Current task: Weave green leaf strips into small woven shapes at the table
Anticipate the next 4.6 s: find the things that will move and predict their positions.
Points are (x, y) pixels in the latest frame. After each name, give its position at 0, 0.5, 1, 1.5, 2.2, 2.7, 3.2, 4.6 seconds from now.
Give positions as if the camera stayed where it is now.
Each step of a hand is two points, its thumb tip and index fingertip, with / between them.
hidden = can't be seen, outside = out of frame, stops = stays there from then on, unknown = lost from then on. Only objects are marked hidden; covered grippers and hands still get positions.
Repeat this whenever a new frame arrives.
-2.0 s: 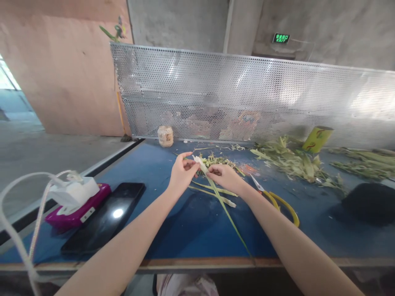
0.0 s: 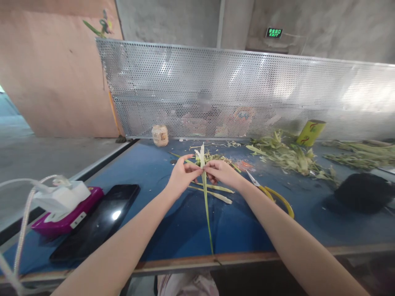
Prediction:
partly woven green leaf strip: (203, 169) (204, 168) (204, 167) (204, 167) (202, 166) (199, 166) (197, 167) (192, 167)
left hand: (205, 170)/(194, 156) (204, 168)/(192, 152) (204, 167)/(191, 153) (203, 166)/(187, 149) (200, 164)/(187, 149) (200, 164)/(187, 154) (197, 164)/(184, 154) (191, 165)/(181, 155)
right hand: (204, 169)/(206, 174) (204, 167)/(206, 171) (205, 166)/(206, 170) (205, 167)/(208, 171) (203, 165)/(208, 170) (205, 167)/(203, 170) (203, 166)/(201, 167) (203, 174)/(204, 176)

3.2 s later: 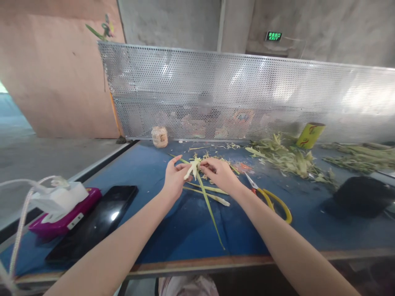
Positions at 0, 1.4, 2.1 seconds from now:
right hand: (201, 168)/(199, 169) (201, 176)/(202, 178) (200, 174)/(205, 179)

